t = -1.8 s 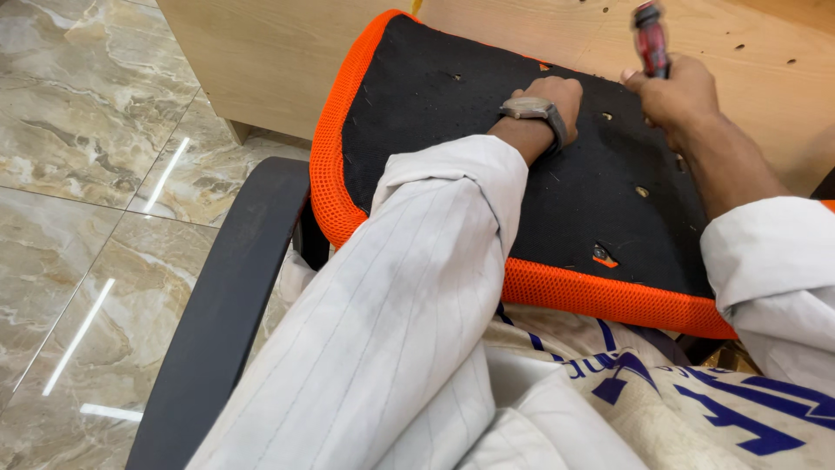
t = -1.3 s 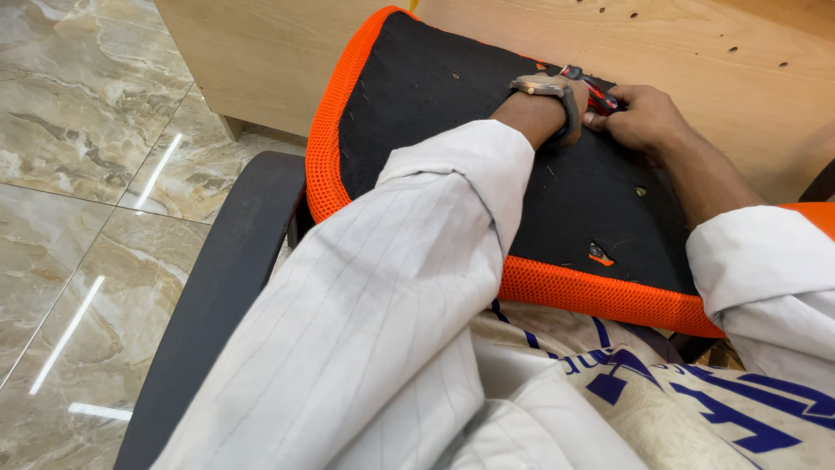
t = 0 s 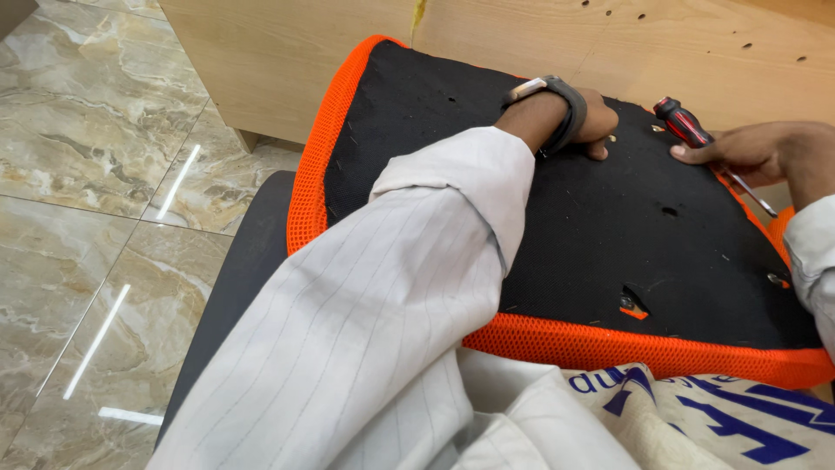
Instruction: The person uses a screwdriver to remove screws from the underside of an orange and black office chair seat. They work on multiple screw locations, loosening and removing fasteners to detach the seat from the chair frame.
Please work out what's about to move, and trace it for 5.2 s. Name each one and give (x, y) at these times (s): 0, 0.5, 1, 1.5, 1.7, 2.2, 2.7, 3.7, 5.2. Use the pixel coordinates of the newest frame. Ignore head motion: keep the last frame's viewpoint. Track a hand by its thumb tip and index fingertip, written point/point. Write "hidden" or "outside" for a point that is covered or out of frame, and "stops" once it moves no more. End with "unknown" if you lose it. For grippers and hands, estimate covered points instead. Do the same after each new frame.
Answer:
red and black screwdriver: (707, 148) (727, 159) (711, 38) (690, 80) (691, 78) (668, 81) (666, 78) (681, 108) (649, 66)
orange and black chair seat: (555, 215) (555, 219) (546, 207) (555, 207) (555, 207) (555, 207) (555, 207) (552, 206) (576, 216)
left hand: (600, 160)/(593, 145) (613, 162)/(593, 147) (575, 166)/(574, 160) (581, 166)/(581, 155) (611, 161)/(595, 133) (616, 147)/(617, 130) (602, 155)/(603, 139) (618, 149)/(625, 143) (622, 129)/(621, 125)
right hand: (676, 155)/(691, 166) (694, 163)/(710, 177) outside/(709, 43) (672, 67)/(667, 79) (665, 66)/(665, 80) (676, 79)/(678, 62) (668, 89)/(667, 65) (667, 139)/(673, 124) (728, 157)/(723, 199)

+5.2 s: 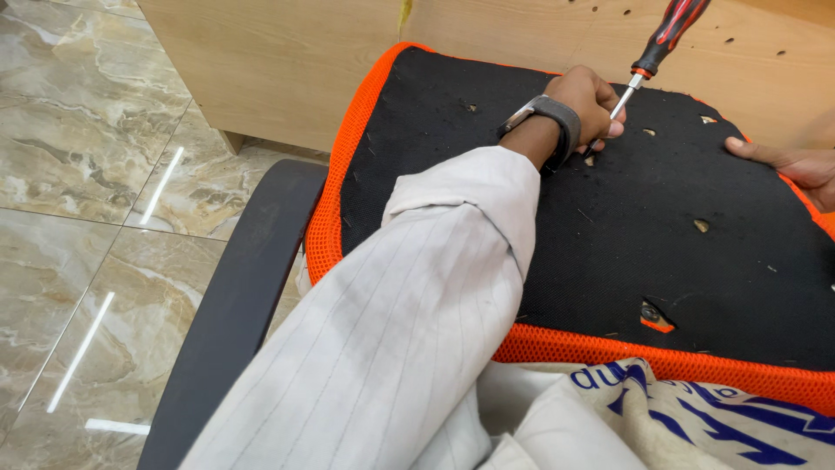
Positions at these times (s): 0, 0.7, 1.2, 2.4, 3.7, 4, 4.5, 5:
red and black screwdriver: (650, 60) (643, 56) (668, 71) (655, 64) (671, 61) (668, 67) (672, 70) (694, 87)
left hand: (621, 127)/(621, 123) (614, 126)/(616, 119) (626, 140)/(628, 122) (612, 142)/(612, 144) (603, 146)/(611, 137) (605, 148)/(605, 133) (611, 148)/(596, 140) (609, 155)/(605, 145)
right hand: (729, 152)/(723, 194) (629, 71)/(615, 59) (637, 82)/(648, 83) (652, 77)/(650, 55) (662, 79)/(652, 45) (653, 84)/(660, 59) (647, 94)/(655, 65) (657, 108)/(669, 94)

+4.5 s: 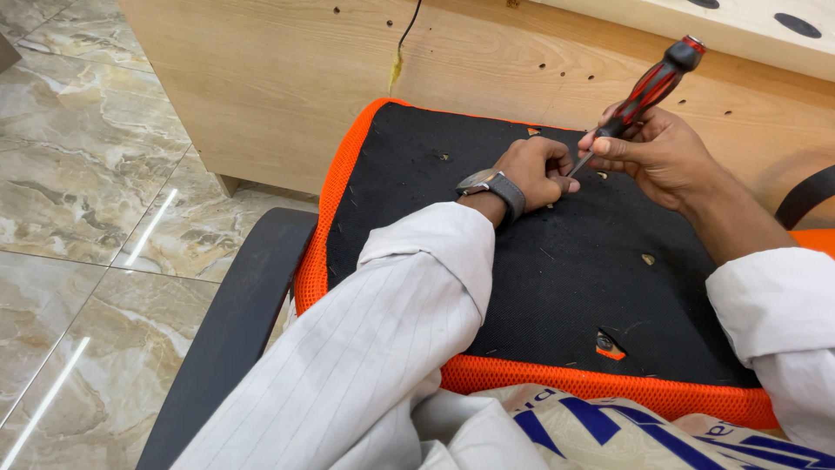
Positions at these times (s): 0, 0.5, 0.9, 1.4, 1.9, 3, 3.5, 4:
red and black screwdriver: (616, 124) (636, 138) (642, 149) (631, 139) stops
left hand: (571, 188)/(559, 181) (571, 194)/(567, 185) (572, 193)/(573, 183) (569, 193)/(574, 186) (567, 192)/(573, 183) (564, 203)/(574, 186) (561, 207)/(573, 185) (557, 208)/(567, 185)
right hand: (597, 143)/(602, 119) (607, 155)/(616, 143) (626, 166)/(600, 144) (630, 151)/(612, 131) (632, 152)/(615, 125) (639, 154)/(616, 122) (652, 145)/(630, 112) (662, 145)/(653, 96)

